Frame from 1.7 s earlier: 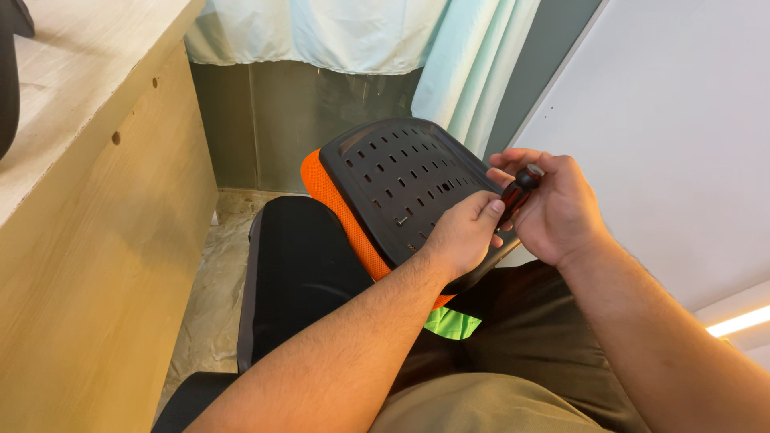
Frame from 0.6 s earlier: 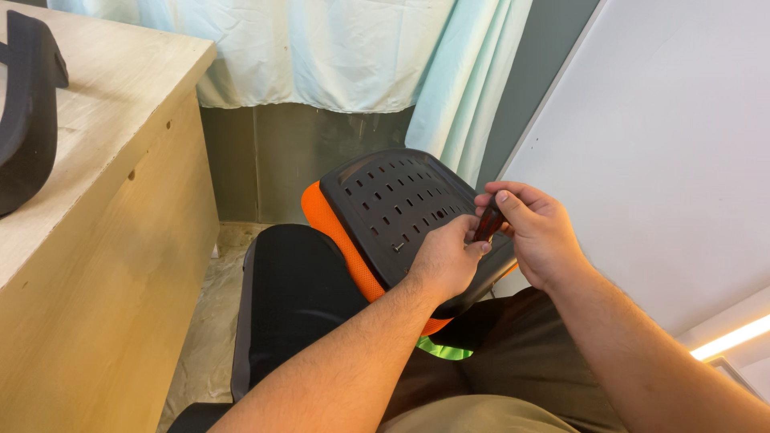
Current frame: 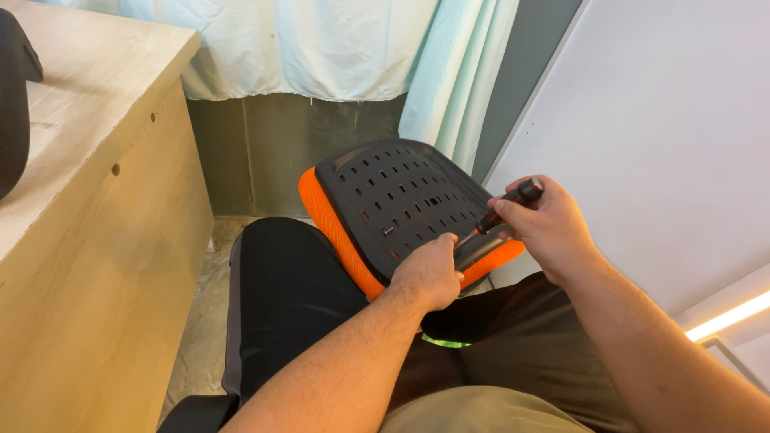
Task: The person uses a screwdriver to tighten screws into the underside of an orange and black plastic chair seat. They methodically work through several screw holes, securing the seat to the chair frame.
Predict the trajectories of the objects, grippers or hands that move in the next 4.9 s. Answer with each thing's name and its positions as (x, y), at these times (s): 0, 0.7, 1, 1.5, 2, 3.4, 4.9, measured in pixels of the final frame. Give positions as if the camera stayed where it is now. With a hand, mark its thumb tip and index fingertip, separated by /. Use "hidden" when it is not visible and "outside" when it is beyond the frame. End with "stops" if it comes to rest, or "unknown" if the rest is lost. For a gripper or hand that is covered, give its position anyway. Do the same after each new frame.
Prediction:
red and black screwdriver: (500, 212) (521, 221) (511, 224) (486, 229) (463, 252) (445, 260) (501, 237)
orange and black chair seat: (404, 212) (426, 216) (423, 215) (427, 216) (425, 220) (415, 222) (406, 218)
left hand: (460, 277)/(450, 242) (417, 244)/(438, 217) (401, 235)/(421, 211) (423, 239)/(413, 247) (402, 253)/(397, 267) (397, 218)/(401, 233) (433, 283)/(428, 284)
right hand: (497, 200)/(507, 192) (514, 228)/(515, 212) (510, 232)/(517, 211) (489, 231)/(487, 215) (458, 261)/(461, 246) (432, 270)/(435, 249) (497, 235)/(507, 224)

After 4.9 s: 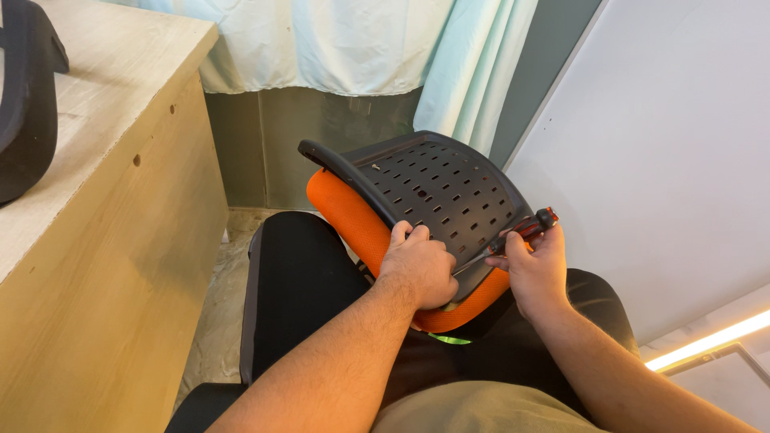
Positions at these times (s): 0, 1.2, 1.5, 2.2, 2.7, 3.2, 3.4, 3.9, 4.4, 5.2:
red and black screwdriver: (515, 235) (514, 246) (511, 248) (489, 235) (477, 234) (476, 235) (476, 234) (474, 234) (472, 230) (477, 234)
left hand: (446, 280)/(441, 280) (442, 292)/(446, 287) (440, 290)/(443, 282) (467, 268)/(454, 265) (473, 264)/(467, 253) (473, 257)/(473, 237) (475, 261)/(463, 241) (470, 247)/(473, 233) (473, 253)/(459, 243) (476, 255)/(466, 243)
right hand: (511, 232)/(522, 222) (507, 248)/(518, 231) (507, 249)/(516, 235) (488, 245)/(509, 206) (486, 226)/(480, 200) (488, 217)/(476, 199) (487, 214)/(477, 196) (488, 214)/(479, 202) (484, 212)/(473, 198) (486, 218)/(480, 206)

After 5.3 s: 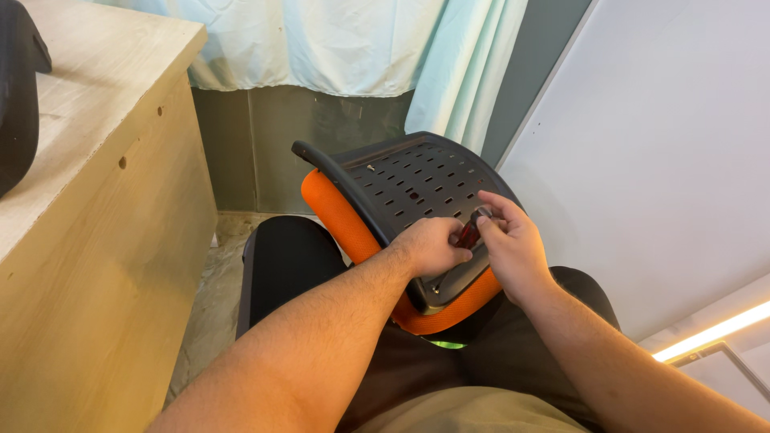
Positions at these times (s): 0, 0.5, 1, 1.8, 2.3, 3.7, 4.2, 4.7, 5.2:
red and black screwdriver: (468, 235) (468, 237) (468, 235) (474, 238) (470, 238) (458, 236) (458, 222) (459, 224) (467, 220)
left hand: (469, 257)/(464, 244) (465, 254)/(459, 240) (463, 253)/(462, 237) (467, 264)/(465, 244) (465, 259)/(463, 241) (401, 212)/(395, 194) (387, 201)/(372, 205) (372, 231)/(334, 244) (364, 239)/(338, 252)
right hand: (481, 217)/(478, 197) (480, 213)/(471, 205) (486, 215)/(469, 204) (486, 213)/(477, 204) (491, 216)/(478, 200) (464, 225)/(467, 195) (457, 214)/(459, 192) (460, 213)/(462, 193) (469, 211)/(470, 191)

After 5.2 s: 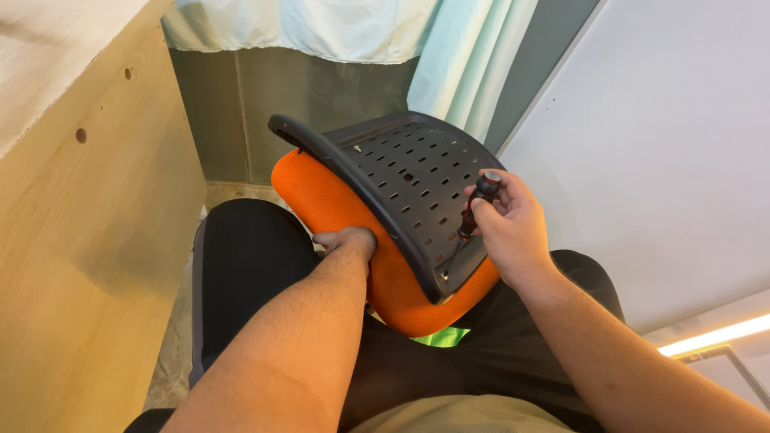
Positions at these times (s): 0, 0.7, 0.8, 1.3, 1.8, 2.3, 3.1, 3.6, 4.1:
left hand: (359, 223)/(331, 237) (345, 183)/(328, 186) (372, 167)/(351, 155) (476, 234)/(478, 212) (472, 239)/(472, 223) (473, 240)/(472, 219) (473, 244)/(468, 228) stops
right hand: (478, 200)/(480, 176) (501, 202)/(508, 169) (495, 196)/(496, 170) (497, 192)/(487, 181) (505, 194)/(490, 176) (504, 194)/(483, 182) (499, 196)/(484, 180) stops

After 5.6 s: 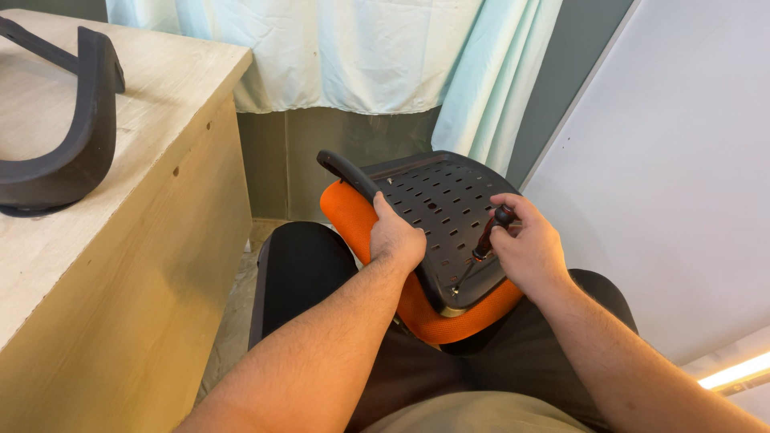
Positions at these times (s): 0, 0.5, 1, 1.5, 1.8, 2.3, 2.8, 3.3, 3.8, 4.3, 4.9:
red and black screwdriver: (488, 237) (491, 236) (488, 236) (484, 238) (483, 234) (480, 240) (486, 233) (494, 229) (506, 226) (507, 229) (499, 226)
small silver screw: (455, 291) (454, 292) (453, 292) (452, 290) (451, 287) (458, 271) (458, 271) (458, 271) (469, 269) (467, 270) (464, 273)
left hand: (416, 233)/(373, 194) (486, 258)/(487, 237) (487, 260)/(484, 240) (487, 260)/(474, 242) (486, 256)/(476, 237) (434, 234)/(436, 208) (421, 224)/(397, 219) (437, 217)/(409, 216) (496, 248)/(503, 228) (502, 250)/(497, 233) (501, 251)/(497, 237)
right hand: (497, 229)/(493, 202) (504, 216)/(494, 202) (506, 213)/(493, 203) (493, 218)/(490, 207) (494, 219)/(489, 204) (487, 227)/(486, 201) (493, 222)/(494, 196) (500, 218)/(500, 191) (526, 216)/(515, 193) (526, 199)/(517, 191) (518, 207)/(511, 191)

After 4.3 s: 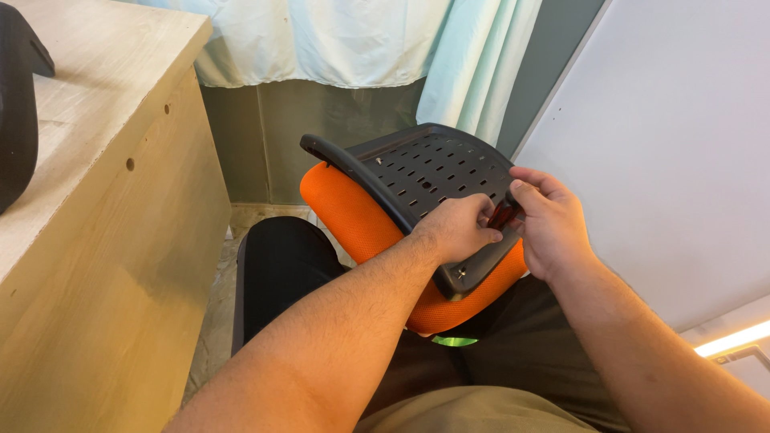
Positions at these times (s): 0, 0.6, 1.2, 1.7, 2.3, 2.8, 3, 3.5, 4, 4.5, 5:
red and black screwdriver: (500, 215) (491, 212) (476, 224) (470, 221) (456, 233) (447, 224) (442, 218) (433, 209) (438, 205) (459, 198) (463, 187)
left hand: (496, 238)/(489, 220) (494, 240)/(489, 223) (480, 240)/(459, 224) (476, 242)/(460, 223) (460, 232)/(454, 222) (460, 230)/(446, 220) (459, 225)/(443, 215) (456, 218)/(438, 211) (459, 217)/(438, 212) (452, 219)/(451, 197) (429, 199)/(410, 195)
right hand: (520, 182)/(510, 174) (512, 191)/(504, 174) (457, 272)/(462, 270) (463, 279)/(461, 272) (456, 270)/(448, 265) (454, 270)/(449, 266) (455, 272)/(452, 273) (465, 272)/(464, 254) (472, 247)/(468, 220) (453, 215)/(449, 190) (451, 192)/(454, 180)

